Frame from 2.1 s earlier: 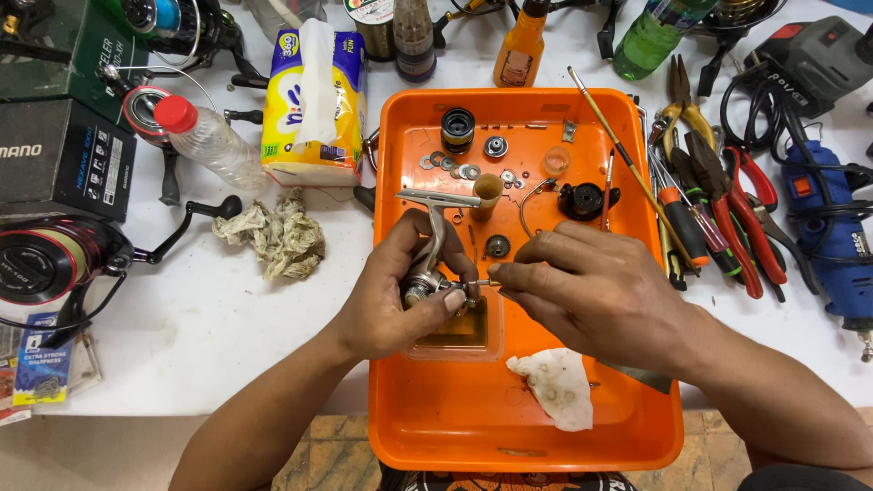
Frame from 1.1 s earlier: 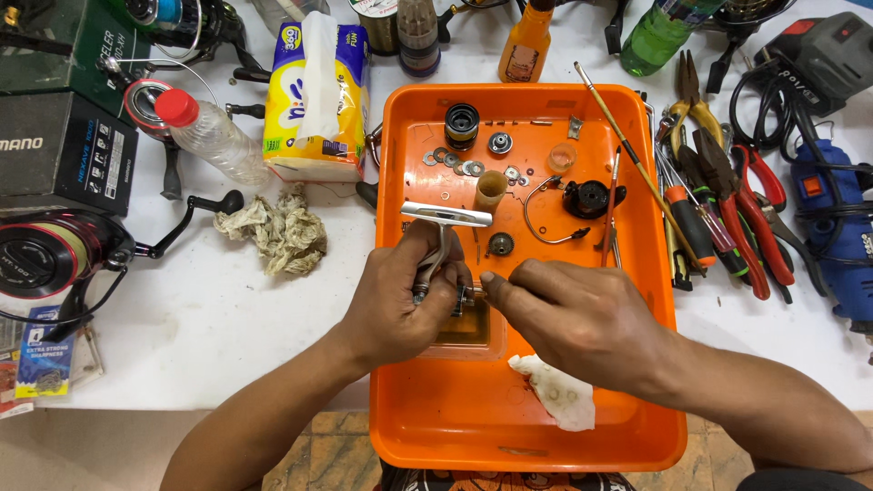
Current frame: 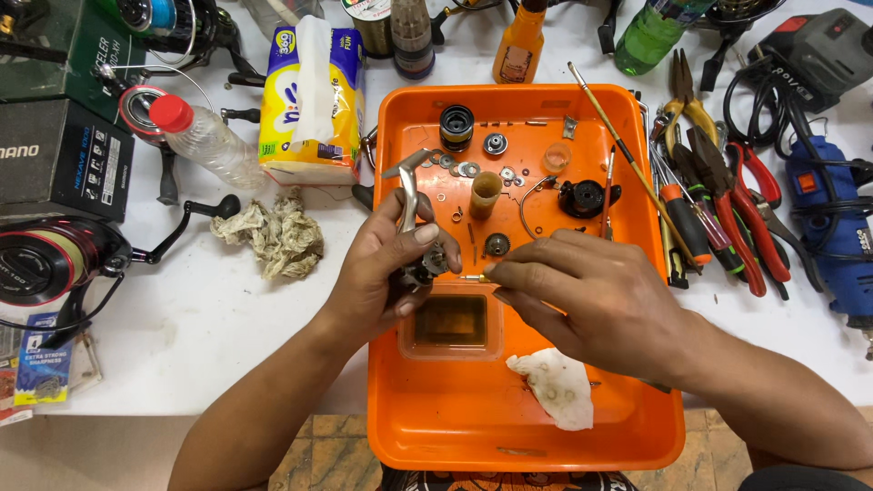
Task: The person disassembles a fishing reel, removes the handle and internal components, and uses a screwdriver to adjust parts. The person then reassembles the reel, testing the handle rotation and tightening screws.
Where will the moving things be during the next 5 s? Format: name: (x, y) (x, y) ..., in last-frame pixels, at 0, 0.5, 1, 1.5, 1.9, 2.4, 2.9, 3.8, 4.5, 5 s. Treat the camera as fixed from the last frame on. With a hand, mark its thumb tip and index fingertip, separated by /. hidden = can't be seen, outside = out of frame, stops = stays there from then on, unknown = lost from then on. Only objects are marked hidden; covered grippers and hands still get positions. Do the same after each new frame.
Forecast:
silver fishing reel body: (423, 265) (437, 265) (434, 273) (435, 287) (438, 291) (426, 290) (421, 290) (419, 293) (427, 265) (429, 254)
black and orange screwdriver with gold collar: (488, 278) (497, 252) (499, 265) (491, 286) (490, 294) (471, 299) (496, 310) (484, 306) (529, 279) (534, 245)
left hand: (432, 229)/(428, 216) (431, 214)/(434, 236) (447, 236)/(441, 236) (458, 249)/(449, 245) (465, 263)/(450, 251) (438, 257)/(432, 252) (431, 266)/(440, 251) (434, 267)/(439, 256) (437, 219)/(432, 215) (426, 212)/(418, 227)
right hand: (500, 290)/(494, 272) (512, 260)/(499, 248) (510, 274)/(500, 259) (504, 292)/(492, 282) (505, 305)/(492, 289) (499, 302)/(461, 289) (480, 308)/(478, 313) (478, 316)/(475, 313) (515, 293)/(502, 268) (520, 254)/(502, 239)

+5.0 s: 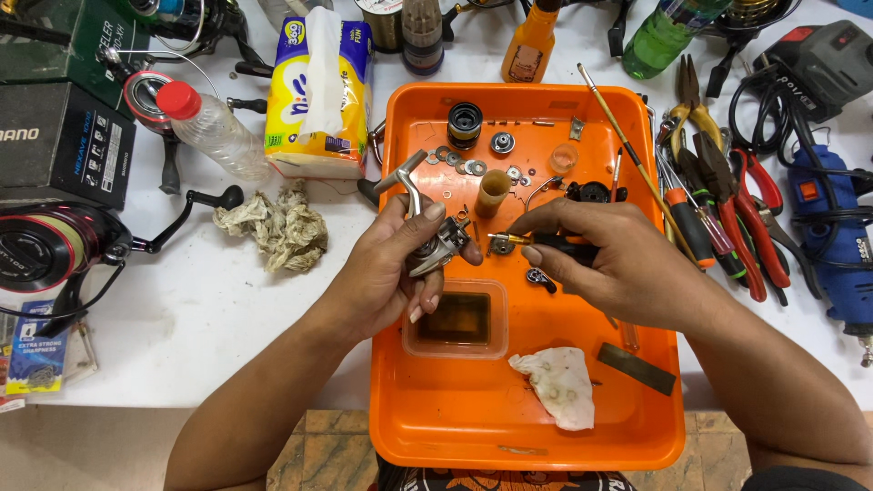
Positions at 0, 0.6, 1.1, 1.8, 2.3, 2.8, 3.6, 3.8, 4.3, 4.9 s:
silver fishing reel body: (436, 250) (438, 254) (447, 267) (416, 267) (416, 246) (424, 261) (416, 248) (412, 248) (410, 250) (448, 285)
black and orange screwdriver with gold collar: (543, 243) (539, 245) (547, 240) (533, 272) (520, 263) (526, 278) (569, 274) (546, 262) (620, 286) (588, 316)
clear plastic tub of dark oil: (456, 319) (456, 319) (456, 319) (456, 319) (456, 319) (456, 319) (498, 310) (481, 296) stops
left hand: (436, 207)/(426, 222) (441, 212)/(440, 221) (460, 229)/(448, 237) (437, 235)/(425, 254) (429, 249)/(409, 274) (426, 280)/(411, 297) (414, 257)/(437, 259) (417, 260)/(443, 257) (408, 254)/(435, 269) (478, 299)/(466, 301)
right hand: (529, 252)/(511, 236) (526, 259)/(505, 239) (519, 254)/(512, 226) (505, 275)/(507, 260) (515, 269)/(505, 250) (514, 277)/(505, 268) (545, 278)/(537, 274) (526, 267)/(523, 259) (618, 297)/(609, 286) (583, 324)/(584, 304)

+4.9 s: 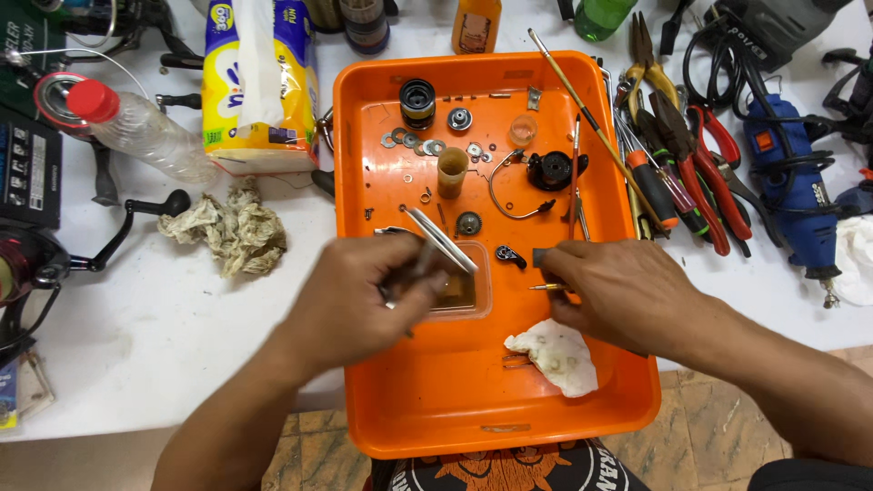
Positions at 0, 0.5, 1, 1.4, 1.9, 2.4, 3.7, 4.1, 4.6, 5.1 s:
silver fishing reel body: (409, 273) (462, 333) (469, 355) (435, 328) (498, 229) (489, 220) (426, 245) (435, 258) (438, 252) (439, 239)
black and orange screwdriver with gold collar: (559, 288) (498, 329) (565, 291) (568, 259) (661, 181) (634, 216) (530, 236) (509, 244) (508, 240) (532, 208)
left hand: (441, 283)/(430, 287) (481, 342)/(465, 336) (473, 361)/(461, 357) (452, 339)/(435, 332) (507, 239)/(493, 235) (534, 223)/(517, 222) (465, 231)/(454, 231) (475, 244)/(450, 262) (479, 236)/(465, 234) (433, 220)/(427, 185)
right hand: (554, 297)/(555, 277) (490, 331)/(507, 303) (548, 306)/(542, 294) (518, 275)/(514, 260) (592, 182)/(592, 161) (564, 217)/(571, 196) (480, 234)/(468, 225) (478, 250)/(473, 233) (495, 263)/(491, 232) (544, 228)/(511, 180)

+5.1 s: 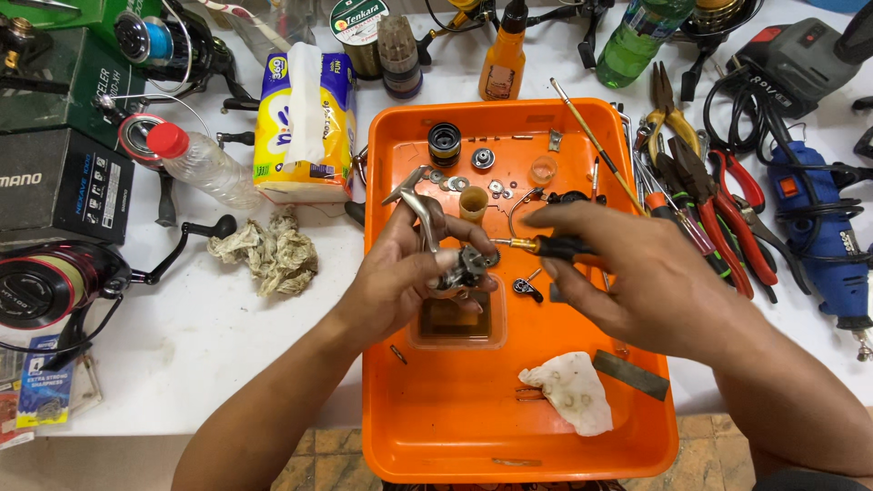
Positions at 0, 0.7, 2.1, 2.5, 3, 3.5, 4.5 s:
silver fishing reel body: (460, 271) (438, 291) (427, 286) (433, 288) (430, 291) (430, 292) (427, 285)
black and orange screwdriver with gold collar: (548, 247) (524, 268) (513, 288) (515, 290) (507, 294) (488, 299) (502, 294)
left hand: (454, 254)/(451, 221) (475, 304)/(463, 253) (432, 238)/(438, 231) (441, 240)/(443, 235) (434, 244)/(451, 236) (431, 246)/(450, 235) (434, 238)/(444, 228)
right hand: (560, 266)/(529, 220) (532, 276)/(517, 256) (517, 299)/(501, 273) (508, 312)/(498, 270) (494, 304)/(484, 287) (482, 307)/(475, 290) (479, 305)/(475, 277)

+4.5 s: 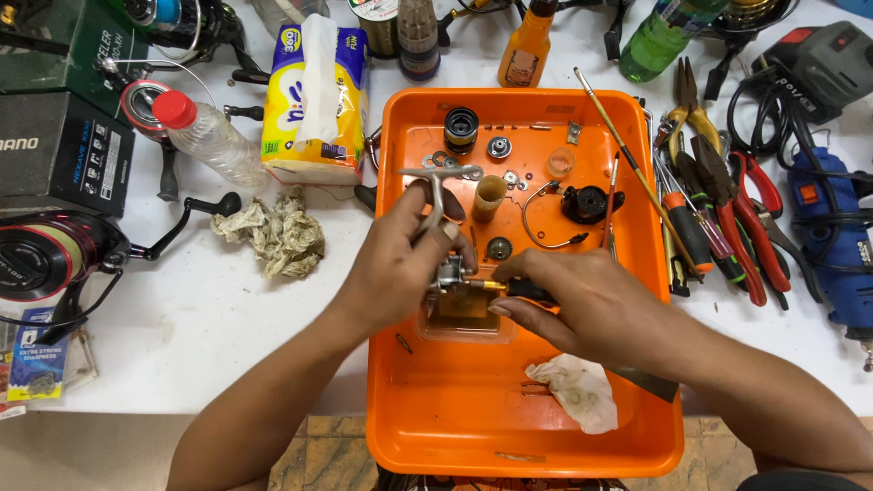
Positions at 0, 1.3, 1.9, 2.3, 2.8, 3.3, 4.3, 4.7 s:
silver fishing reel body: (445, 274) (447, 280) (452, 282) (453, 285) (461, 280) (469, 288) (478, 290) (482, 269)
black and orange screwdriver with gold collar: (521, 288) (520, 294) (497, 292) (526, 298) (541, 271) (527, 287) (541, 283) (558, 264)
left hand: (455, 226)/(465, 216) (463, 247)/(477, 230) (459, 249)/(475, 231) (458, 254)/(479, 237) (455, 226)/(466, 225) (473, 248)/(484, 242) (478, 255)/(488, 257) (507, 318)/(524, 293)
right hand: (497, 297)/(494, 269) (520, 296)/(512, 298) (503, 299)/(493, 296) (502, 302)/(499, 298) (528, 288)/(513, 253) (505, 291)/(500, 283) (513, 282)/(508, 286) (532, 268)/(527, 271)

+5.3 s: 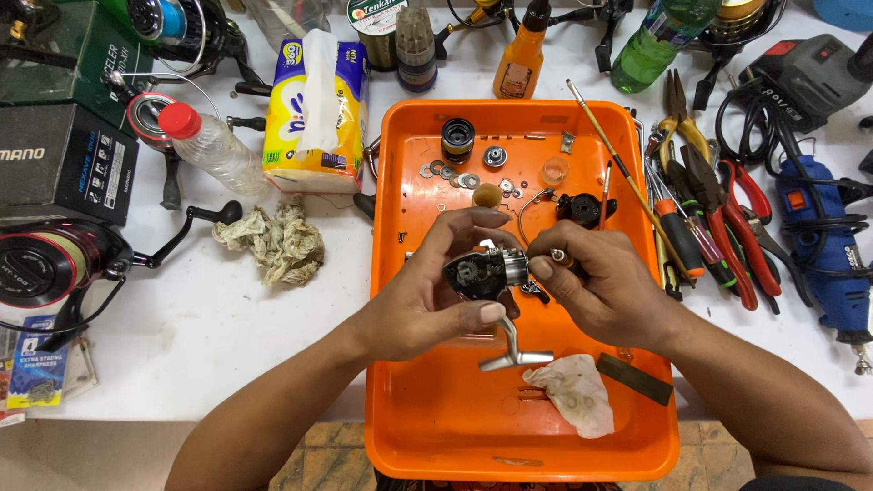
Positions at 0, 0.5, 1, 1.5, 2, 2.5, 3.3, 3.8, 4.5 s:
silver fishing reel body: (484, 271) (477, 278) (477, 278) (477, 283) (477, 282) (478, 282) (478, 285) stops
black and orange screwdriver with gold collar: (565, 259) (559, 268) (562, 267) (572, 277) (572, 282) (569, 277) (564, 281) stops
left hand: (498, 314)/(500, 225) (501, 317)/(497, 235) (502, 319)/(499, 235) (502, 317)/(501, 245) (501, 316)/(502, 248) (500, 315)/(501, 249) (500, 315)/(501, 251) (505, 321)/(509, 254) (501, 318)/(508, 256)
right hand: (535, 264)/(533, 265) (529, 269)/(527, 265) (533, 273)/(532, 261) (534, 281)/(533, 263) (532, 286)/(534, 269) (533, 278)/(532, 273) (532, 287)/(534, 270) (540, 292)/(532, 278) (533, 284)/(533, 285)

